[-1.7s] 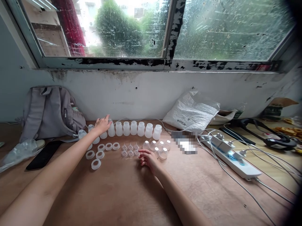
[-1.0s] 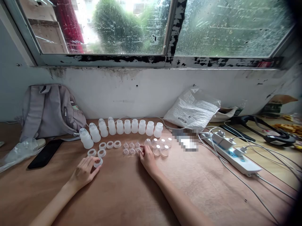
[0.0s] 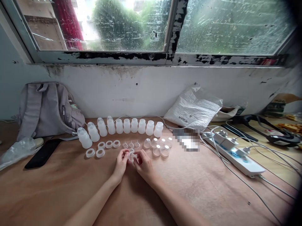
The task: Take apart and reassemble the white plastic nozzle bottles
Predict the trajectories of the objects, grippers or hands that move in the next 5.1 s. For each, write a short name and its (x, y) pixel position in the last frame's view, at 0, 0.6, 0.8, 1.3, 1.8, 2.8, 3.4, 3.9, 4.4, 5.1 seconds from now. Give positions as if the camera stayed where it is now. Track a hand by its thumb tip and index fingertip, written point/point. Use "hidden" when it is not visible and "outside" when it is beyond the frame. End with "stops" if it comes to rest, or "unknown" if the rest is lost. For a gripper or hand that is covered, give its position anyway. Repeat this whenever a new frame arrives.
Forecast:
white plastic bottle: (119, 126) (119, 126) (119, 126) (119, 126) (119, 126) (119, 126) (119, 126) (120, 130) (124, 160) (122, 156)
white screw collar ring: (130, 157) (132, 158) (133, 158) (135, 158) (135, 158) (129, 157) (137, 150) stops
clear silicone nozzle: (134, 157) (133, 157) (133, 158) (135, 160) (135, 159) (132, 157) (140, 150) stops
left hand: (129, 152)/(130, 151) (129, 153)/(130, 154) (130, 154)/(133, 155) (135, 163)/(137, 158) (133, 162)/(136, 157) (131, 155)/(132, 156) (126, 140)/(124, 133) (121, 130)/(121, 129) (124, 159)/(125, 154) (121, 162)/(121, 149)
right hand: (136, 159)/(134, 155) (135, 157)/(133, 154) (135, 157)/(134, 156) (138, 160)/(138, 159) (136, 159)/(136, 157) (135, 155)/(137, 161) (141, 150)/(142, 154) (140, 150)/(141, 154) (141, 150)/(142, 150) (142, 150)/(141, 149)

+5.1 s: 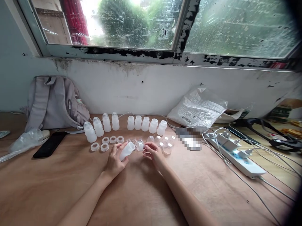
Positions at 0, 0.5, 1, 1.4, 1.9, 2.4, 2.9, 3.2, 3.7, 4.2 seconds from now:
white plastic bottle: (126, 151) (128, 155) (128, 155) (128, 156) (129, 157) (130, 158) (131, 160) (132, 158) (134, 163) (133, 157)
white screw collar ring: (140, 146) (139, 149) (139, 150) (139, 152) (140, 151) (141, 153) (141, 157) (140, 150) (144, 155) (142, 151)
clear silicone nozzle: (143, 146) (143, 148) (143, 149) (143, 150) (144, 150) (144, 149) (144, 148) (144, 147) (148, 152) (146, 148)
left hand: (125, 156)/(126, 143) (127, 159)/(130, 149) (127, 159)/(130, 150) (127, 160)/(130, 151) (127, 153)/(130, 150) (129, 153)/(130, 152) (132, 163)/(130, 159) (131, 153)/(133, 152) (137, 161)/(141, 159) (135, 162)/(136, 149)
right hand: (146, 146)/(145, 145) (146, 146)/(145, 145) (146, 147)/(145, 147) (145, 147)/(148, 151) (145, 145)/(148, 152) (141, 150)/(139, 152) (140, 149)/(142, 158) (141, 149)/(142, 151) (143, 149)/(144, 153) (142, 147)/(142, 149)

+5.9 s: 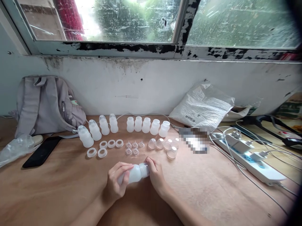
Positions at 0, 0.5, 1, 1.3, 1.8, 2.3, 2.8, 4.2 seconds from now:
white plastic bottle: (132, 175) (129, 164) (123, 127) (122, 125) stops
white screw collar ring: (143, 170) (140, 162) (128, 121) (122, 119) stops
white screw collar ring: (92, 153) (92, 153) (92, 153) (92, 153) (92, 153) (91, 152) (104, 146) (128, 160)
clear silicone nozzle: (135, 151) (135, 151) (135, 151) (135, 151) (135, 151) (135, 151) (140, 153) (129, 162)
clear dome cap: (149, 169) (146, 162) (130, 118) (122, 115) stops
left hand: (129, 174)/(135, 168) (124, 161)/(128, 158) (116, 153)/(114, 145) (114, 154)/(110, 145) (114, 154)/(110, 144) (97, 149)/(96, 142) (104, 144)/(106, 141) (125, 157)/(129, 153)
right hand: (147, 157)/(147, 168) (144, 154)/(144, 160) (125, 121)/(128, 115) (120, 117)/(121, 113) (120, 120)/(121, 114) (134, 140)/(134, 138) (137, 154)/(138, 150) (134, 171)/(127, 160)

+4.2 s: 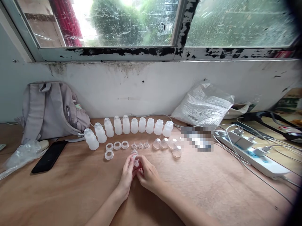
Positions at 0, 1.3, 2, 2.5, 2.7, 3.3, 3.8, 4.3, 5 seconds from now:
white plastic bottle: (134, 126) (134, 126) (134, 126) (134, 126) (134, 126) (143, 146) (143, 161) (145, 159) (145, 161)
white screw collar ring: (136, 161) (141, 164) (134, 158) (126, 156) (123, 154) (122, 149) (128, 153) (132, 155) (132, 157)
clear silicone nozzle: (137, 163) (141, 166) (134, 158) (127, 156) (123, 153) (122, 148) (128, 153) stops
left hand: (133, 158)/(136, 154) (141, 165)/(144, 159) (131, 155)/(137, 156) (126, 153)/(130, 154) (123, 151)/(126, 150) (115, 147)/(123, 145) (121, 151)/(128, 147) (132, 155)/(125, 145) (133, 157)/(134, 154)
right hand: (142, 171)/(135, 161) (142, 165)/(139, 164) (139, 159)/(137, 155) (140, 134)/(138, 127) (137, 127)/(135, 121) (144, 139)/(146, 137) (139, 168)/(141, 153) (146, 162)/(147, 153) (145, 165)/(146, 154)

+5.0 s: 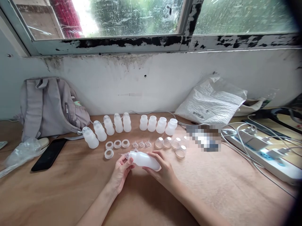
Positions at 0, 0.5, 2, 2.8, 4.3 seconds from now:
white plastic bottle: (146, 161) (148, 164) (147, 164) (139, 169) (132, 170)
white screw collar ring: (132, 157) (135, 155) (136, 157) (127, 161) (128, 154)
clear silicone nozzle: (127, 155) (130, 153) (131, 155) (122, 156) (127, 146)
left hand: (133, 158)/(134, 154) (133, 159)/(132, 148) (134, 159)/(130, 147) (127, 156)/(132, 149) (132, 158)/(134, 153)
right hand: (146, 166)/(147, 155) (149, 158)/(146, 164) (149, 158)/(148, 163) (139, 176)/(140, 169) (172, 144)/(172, 147)

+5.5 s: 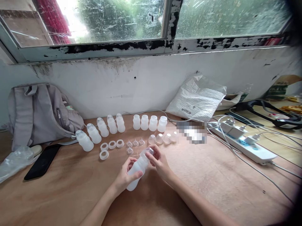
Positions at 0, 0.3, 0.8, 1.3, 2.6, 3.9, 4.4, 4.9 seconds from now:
white plastic bottle: (136, 174) (137, 174) (137, 175) (134, 176) (128, 127) (128, 123) stops
white screw collar ring: (144, 159) (144, 159) (145, 163) (142, 163) (130, 120) (127, 117) stops
white screw collar ring: (104, 155) (104, 155) (104, 155) (104, 155) (104, 155) hidden (119, 156) (125, 158)
clear silicone nozzle: (147, 154) (148, 154) (149, 158) (145, 159) (131, 118) (126, 113) stops
clear silicone nozzle: (130, 151) (130, 151) (130, 151) (130, 151) (130, 151) (130, 151) (127, 158) (128, 159)
clear dome cap: (149, 153) (149, 153) (150, 157) (145, 159) (131, 118) (126, 114) stops
left hand: (142, 173)/(139, 162) (142, 172)/(139, 163) (143, 175)/(139, 166) (141, 176)/(136, 168) (117, 156)/(114, 147) (114, 157)/(114, 149) (120, 158)/(118, 150) (125, 164)/(124, 155)
right hand: (147, 152)/(148, 152) (146, 154)/(148, 155) (146, 157)/(146, 158) (142, 159)/(143, 159) (128, 121)/(129, 115) (129, 129)/(128, 124) (129, 160)/(129, 158) (131, 163)/(128, 157)

